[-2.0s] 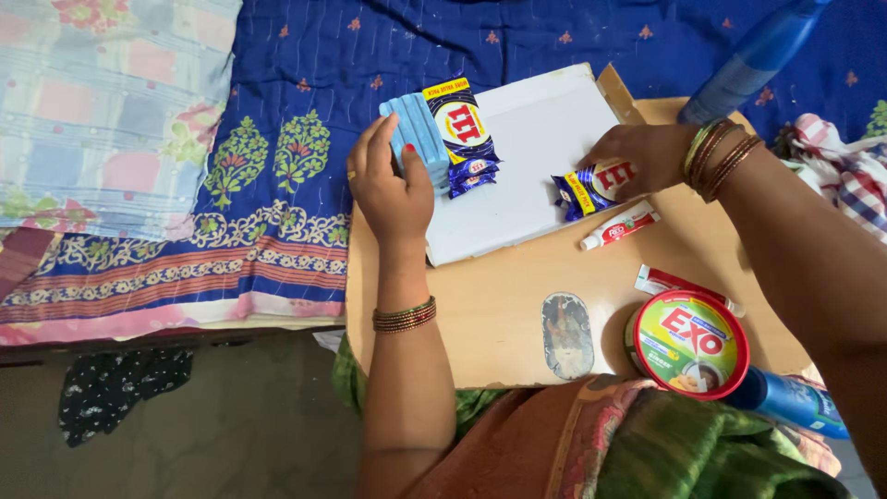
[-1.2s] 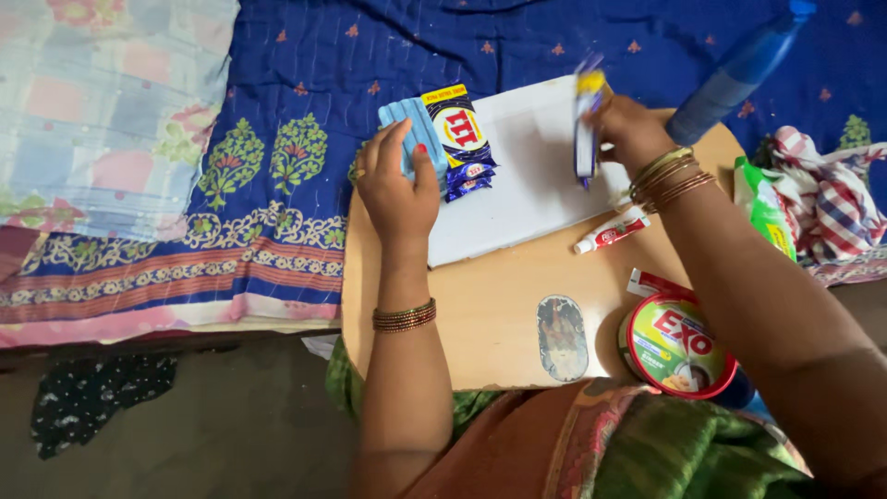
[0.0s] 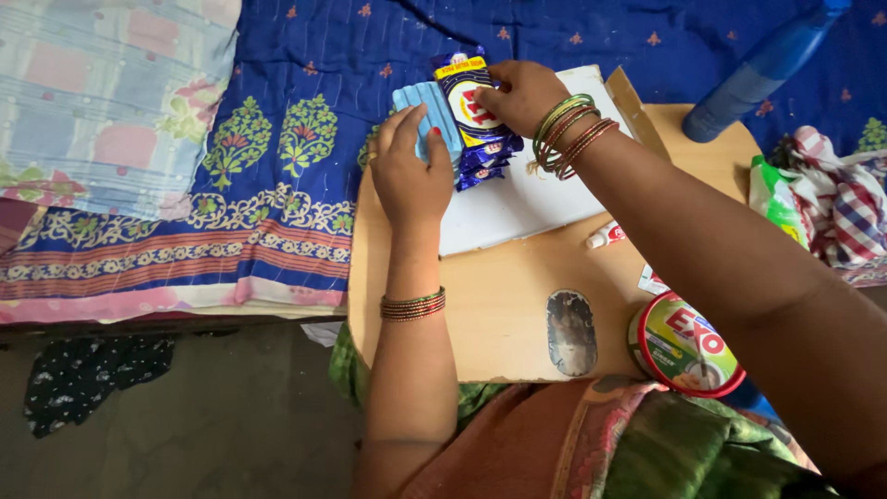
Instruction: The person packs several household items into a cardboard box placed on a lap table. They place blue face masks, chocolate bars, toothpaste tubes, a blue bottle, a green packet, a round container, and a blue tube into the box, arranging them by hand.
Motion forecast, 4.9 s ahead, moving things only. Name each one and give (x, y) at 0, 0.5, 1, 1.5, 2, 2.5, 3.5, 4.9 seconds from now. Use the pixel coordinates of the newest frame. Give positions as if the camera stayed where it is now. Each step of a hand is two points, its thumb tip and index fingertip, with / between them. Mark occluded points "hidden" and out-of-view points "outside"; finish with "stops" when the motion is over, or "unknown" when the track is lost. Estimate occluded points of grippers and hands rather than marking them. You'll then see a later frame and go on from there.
small red toothpaste tube: (606, 236) (606, 236) (606, 236) (606, 236) (614, 233) (624, 245) (483, 226) (487, 235)
left hand: (431, 131)/(422, 106) (435, 132)/(424, 106) (431, 135)/(421, 107) (432, 137)/(423, 109) (435, 137)/(426, 109) (421, 125)/(408, 99) (392, 119)/(389, 99) (401, 118)/(396, 99)
right hand: (478, 95)/(494, 71) (585, 134)/(576, 104) (702, 287)/(687, 258) (668, 260)/(662, 250) (639, 246)/(622, 216) (642, 259)/(623, 236) (499, 217)/(488, 219) (501, 220)/(479, 213)

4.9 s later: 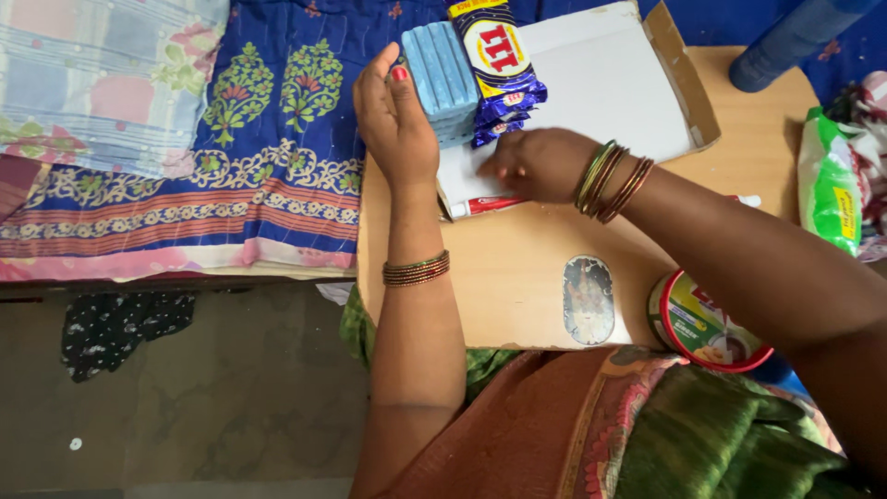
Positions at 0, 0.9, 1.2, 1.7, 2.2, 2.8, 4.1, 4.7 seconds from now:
small red toothpaste tube: (735, 200) (735, 200) (740, 204) (770, 150) (592, 139) (529, 145) (493, 176) (493, 178)
large blue bottle: (797, 37) (797, 37) (797, 37) (797, 37) (797, 37) (797, 37) (797, 37) outside
left hand: (398, 71)/(393, 50) (396, 69)/(392, 52) (400, 69)/(393, 52) (399, 73)/(392, 59) (394, 73)/(388, 52) (399, 70)/(389, 49) (461, 181)/(467, 166) (473, 168)/(474, 159)
right hand: (509, 184)/(486, 177) (651, 176)/(641, 172) (715, 206)/(699, 186) (724, 170)/(706, 152) (612, 149)/(590, 146) (557, 128)/(546, 125) (529, 169)/(508, 162) (734, 4)/outside

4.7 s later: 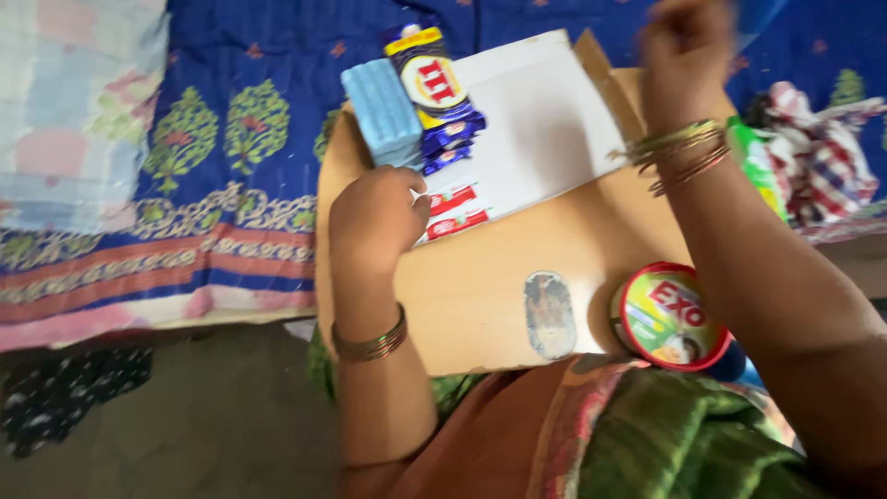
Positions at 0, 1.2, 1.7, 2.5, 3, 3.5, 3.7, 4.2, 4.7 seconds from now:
large blue bottle: (751, 22) (476, 38) (458, 33) (463, 41) stops
green Wheel detergent packet: (757, 166) (757, 166) (757, 166) (757, 166) (795, 177) (754, 185) (755, 154) (575, 61) (520, 62)
left hand: (419, 199)/(420, 189) (359, 134)/(354, 114) (367, 129)/(361, 113) (369, 141)/(369, 116) (366, 143)/(366, 119) (368, 142)/(366, 116) stops
right hand: (645, 29)/(658, 15) (459, 88)/(469, 23) (452, 98)/(448, 28) (845, 163)/(859, 152) (752, 191)/(776, 172) (737, 188)/(758, 175) (744, 168)/(758, 152) (570, 72)/(576, 43) (529, 45)/(521, 42)

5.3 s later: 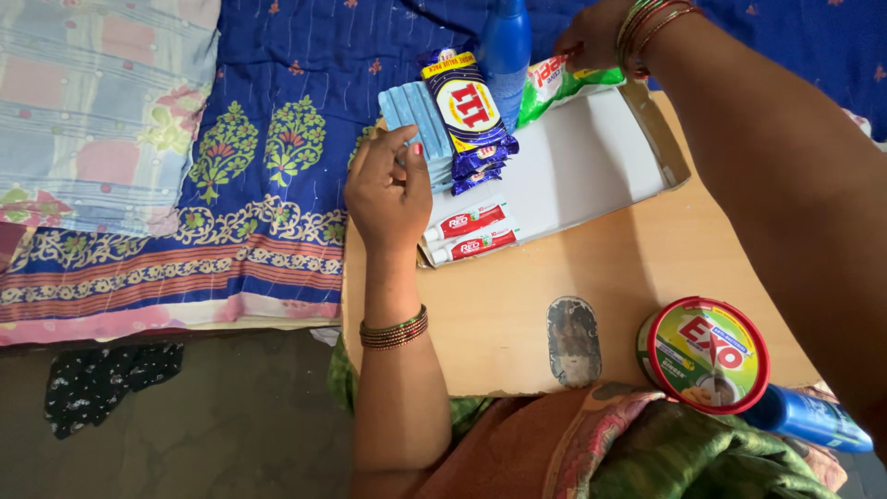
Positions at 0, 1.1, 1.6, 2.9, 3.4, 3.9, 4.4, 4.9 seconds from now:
small blue bottle: (807, 417) (807, 417) (807, 417) outside (661, 233) (637, 233) stops
round red-rimmed Exo tub: (707, 355) (707, 355) (707, 355) (707, 355) (707, 355) (707, 349) (714, 227) (558, 153)
right hand: (569, 65)/(562, 56) (560, 76)/(550, 58) (756, 202)/(731, 162) outside/(884, 258) (677, 256)/(647, 200) (734, 324)/(738, 309) (751, 194)/(745, 198) (584, 126)/(595, 131)

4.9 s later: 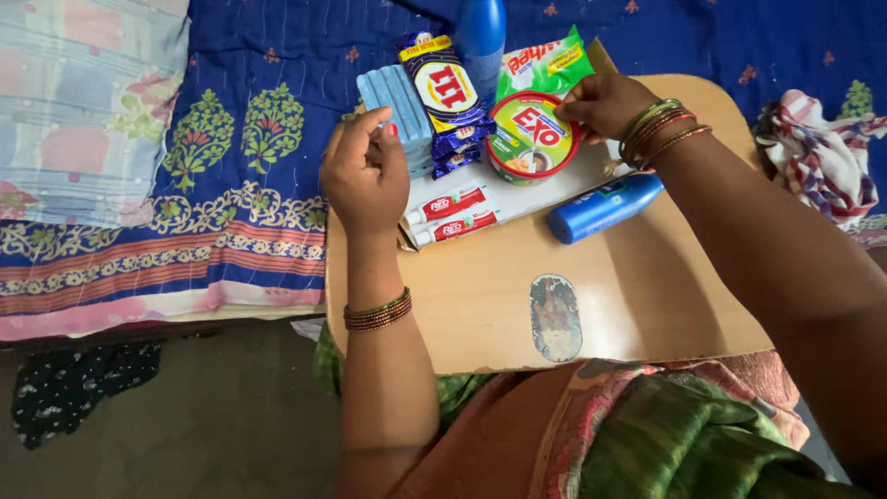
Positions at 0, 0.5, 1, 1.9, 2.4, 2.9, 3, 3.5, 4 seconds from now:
small blue bottle: (606, 207) (606, 207) (618, 215) (652, 50) (584, 49) stops
right hand: (558, 110)/(568, 116) (554, 102)/(561, 108) (667, 238)/(655, 193) (677, 23)/(688, 2) (593, 21)/(597, 6) (587, 32)/(590, 0) (587, 40)/(590, 5) (587, 55)/(590, 6) (579, 83)/(586, 10)

